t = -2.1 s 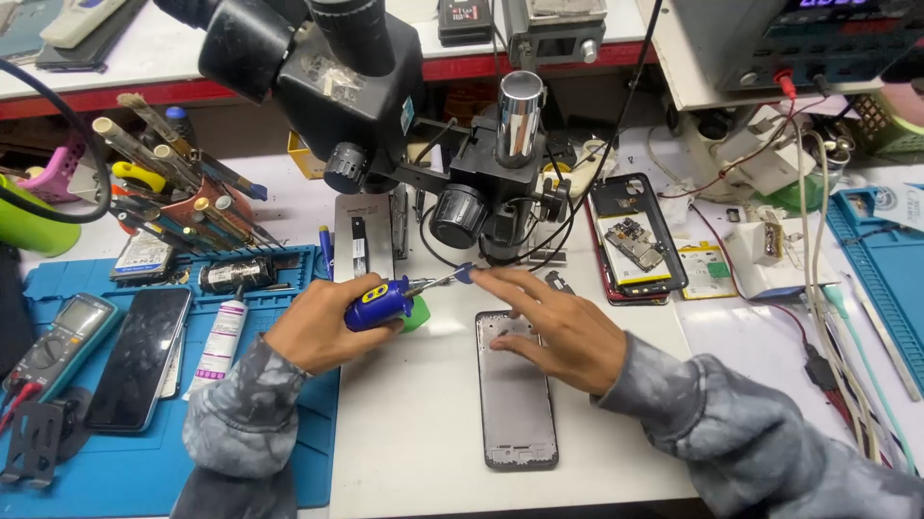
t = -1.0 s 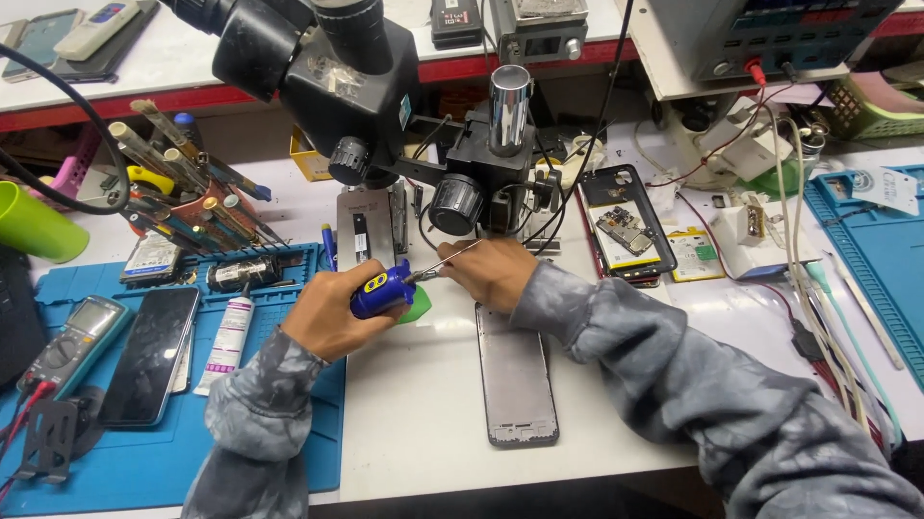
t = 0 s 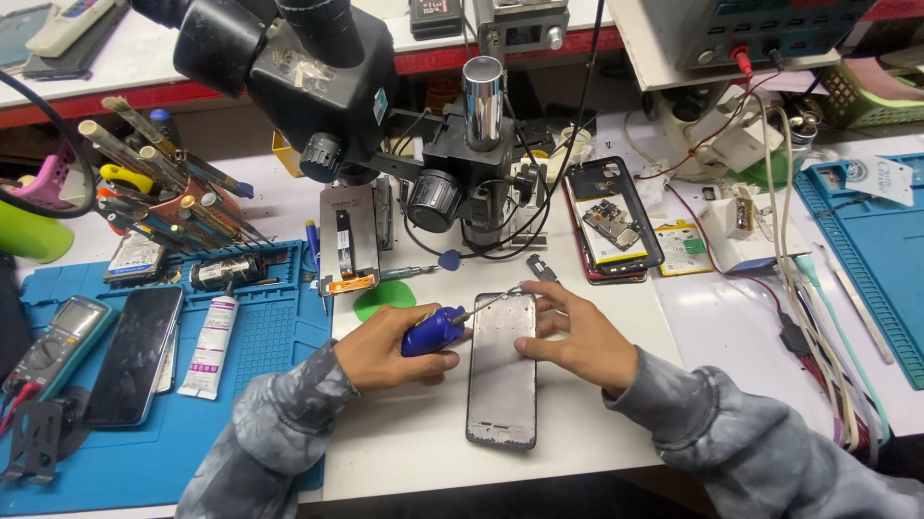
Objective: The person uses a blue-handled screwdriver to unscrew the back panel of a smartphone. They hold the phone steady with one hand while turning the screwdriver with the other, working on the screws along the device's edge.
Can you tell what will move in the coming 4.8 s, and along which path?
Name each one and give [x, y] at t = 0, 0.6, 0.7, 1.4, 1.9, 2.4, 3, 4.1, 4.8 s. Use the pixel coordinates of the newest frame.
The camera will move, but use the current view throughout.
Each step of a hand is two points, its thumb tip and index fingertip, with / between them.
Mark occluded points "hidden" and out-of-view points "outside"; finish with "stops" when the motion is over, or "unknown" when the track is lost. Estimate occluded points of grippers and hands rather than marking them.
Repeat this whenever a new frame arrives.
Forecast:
blue-handled screwdriver: [435, 330] [425, 313] [425, 312] [406, 307] [400, 325] [402, 328] [401, 328] [389, 336] [388, 336]
smartphone body with grey panel and black rim: [502, 369] [500, 366] [501, 365] [513, 363] [519, 360] [534, 362] [551, 350] [570, 362] [553, 356]
left hand: [464, 367]/[448, 356] [428, 301]/[441, 331] [433, 313]/[434, 329] [418, 318]/[417, 306] [409, 333]/[412, 315] [413, 335]/[414, 324] [415, 335]/[414, 328] [404, 346]/[404, 339] [404, 342]/[406, 330]
right hand: [523, 345]/[528, 290] [511, 310]/[495, 310] [512, 308]/[496, 312] [513, 312]/[487, 311] [515, 303]/[486, 306] [524, 297]/[486, 295] [546, 279]/[484, 284] [548, 279]/[469, 320] [546, 287]/[482, 283]

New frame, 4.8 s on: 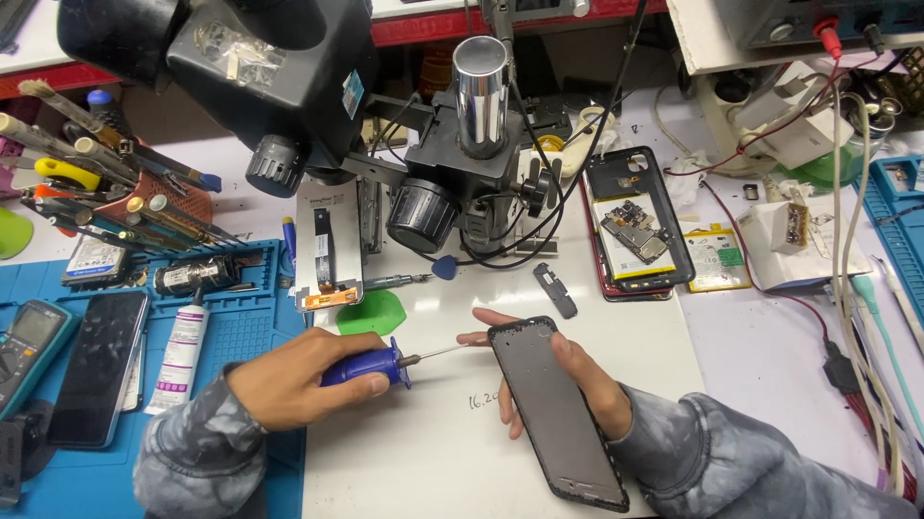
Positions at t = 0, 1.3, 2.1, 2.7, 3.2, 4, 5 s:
blue-handled screwdriver: [368, 368] [381, 379] [384, 387] [389, 394] [386, 389] [386, 384] [384, 377]
smartphone body with grey panel and black rim: [557, 412] [546, 410] [540, 399] [541, 392] stops
left hand: [384, 382]/[391, 354] [395, 391]/[397, 377] [401, 403]/[399, 395] [405, 409]/[401, 404] [404, 406]/[400, 399] [403, 399]/[398, 391] [398, 391]/[400, 372]
right hand: [553, 335]/[477, 312] [558, 366]/[488, 300] [557, 357]/[491, 293] [551, 340]/[497, 290] [547, 340]/[497, 291] stops

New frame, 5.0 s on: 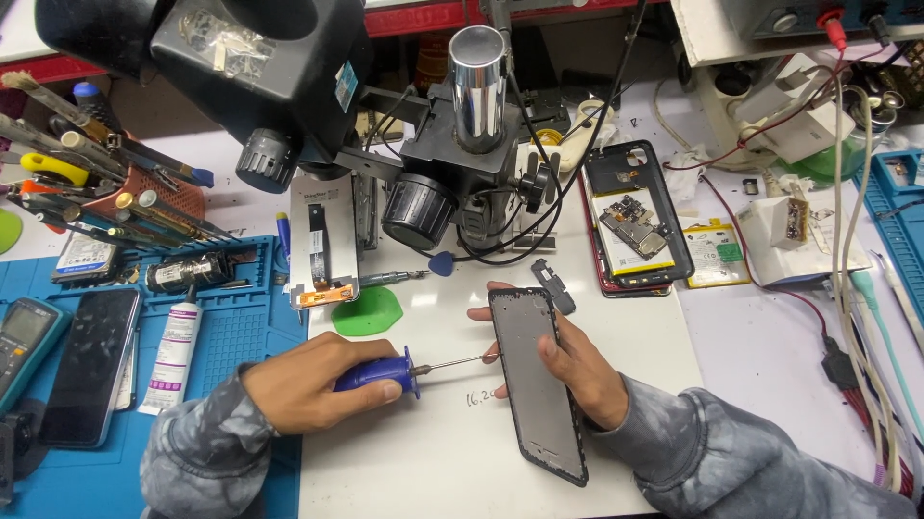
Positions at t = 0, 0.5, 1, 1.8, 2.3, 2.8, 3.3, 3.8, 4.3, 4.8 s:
blue-handled screwdriver: [381, 375] [379, 372] [376, 367] [374, 366] [371, 361] [368, 357] [369, 353] [366, 349] stops
left hand: [395, 389]/[397, 369] [393, 386]/[393, 373] [391, 382]/[391, 364] [390, 382]/[388, 370] [385, 375]/[391, 347] [383, 372]/[390, 338] [383, 369]/[389, 333] [379, 365]/[385, 329] stops
right hand: [541, 342]/[495, 288] [539, 337]/[490, 307] [541, 334]/[490, 315] [543, 341]/[488, 319] [541, 344]/[490, 319] [540, 348]/[492, 317] [538, 353]/[494, 308] [539, 355]/[491, 299] [551, 350]/[490, 298] [558, 343]/[491, 313]

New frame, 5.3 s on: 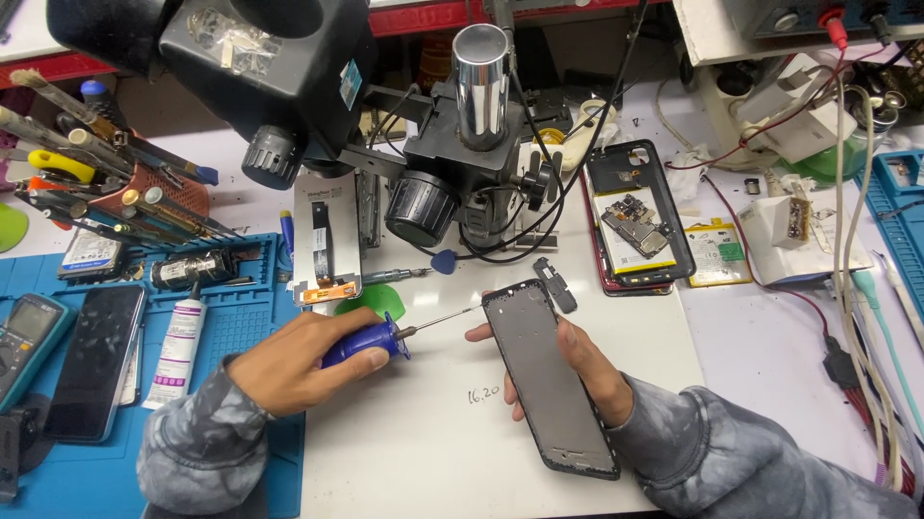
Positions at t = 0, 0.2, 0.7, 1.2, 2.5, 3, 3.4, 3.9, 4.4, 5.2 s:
blue-handled screwdriver: [367, 342] [366, 342] [365, 342] [366, 345] [382, 316] [387, 332] [384, 331] [383, 330] [383, 323] [390, 327]
smartphone body with grey panel and black rim: [550, 379] [554, 376] [563, 371] [562, 374] [567, 373] [574, 362] [572, 363] [577, 365] [580, 372] [579, 375]
left hand: [381, 359]/[383, 323] [381, 358]/[384, 325] [379, 361]/[382, 324] [379, 365]/[385, 326] [401, 338]/[389, 278] [408, 358]/[406, 299] [407, 357]/[407, 299] [402, 357]/[403, 295] [394, 346]/[399, 294] [400, 349]/[408, 299]
right hand: [558, 324]/[485, 333] [562, 316]/[480, 334] [566, 303]/[490, 339] [560, 307]/[482, 334] [553, 290]/[470, 303] [553, 292]/[478, 295] [548, 300]/[480, 302] [547, 305]/[478, 319] [545, 313]/[472, 336] [540, 319]/[470, 348]

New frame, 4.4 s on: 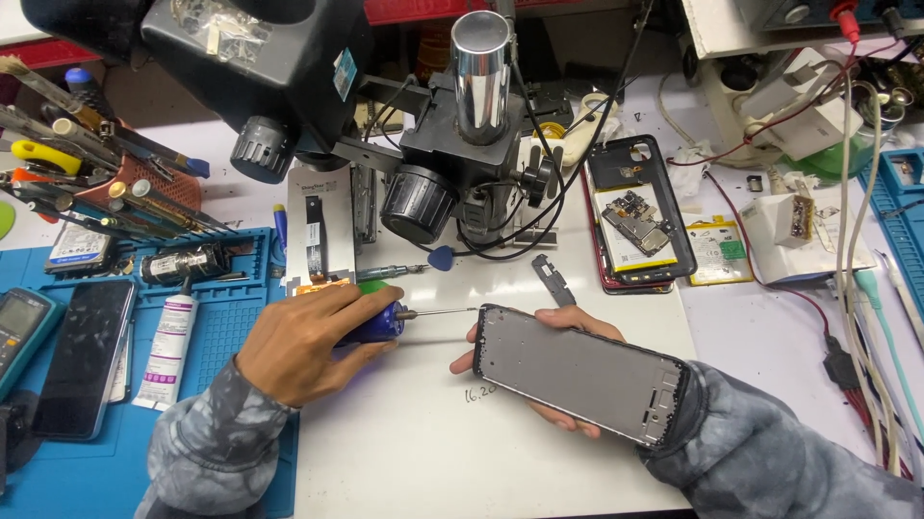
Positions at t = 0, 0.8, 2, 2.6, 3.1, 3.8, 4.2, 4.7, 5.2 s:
blue-handled screwdriver: [377, 323] [383, 328] [417, 363] [373, 327] [406, 350] [405, 351] [389, 365] [382, 378] [382, 379]
smartphone body with grey panel and black rim: [577, 375] [577, 377] [552, 387] [521, 330] [523, 320] [529, 311] [537, 298] stops
left hand: [389, 347]/[394, 293] [394, 349]/[402, 299] [451, 381]/[443, 348] [420, 341]/[405, 318] [455, 366]/[444, 347] [433, 373]/[424, 324] [419, 390]/[402, 359] [416, 405]/[387, 386] [415, 405]/[386, 387]
right hand: [542, 314]/[468, 337] [538, 321]/[466, 349] [461, 324]/[450, 392] [486, 333]/[440, 346] [505, 384]/[468, 308] [563, 363]/[491, 287] [570, 337]/[499, 275] stops

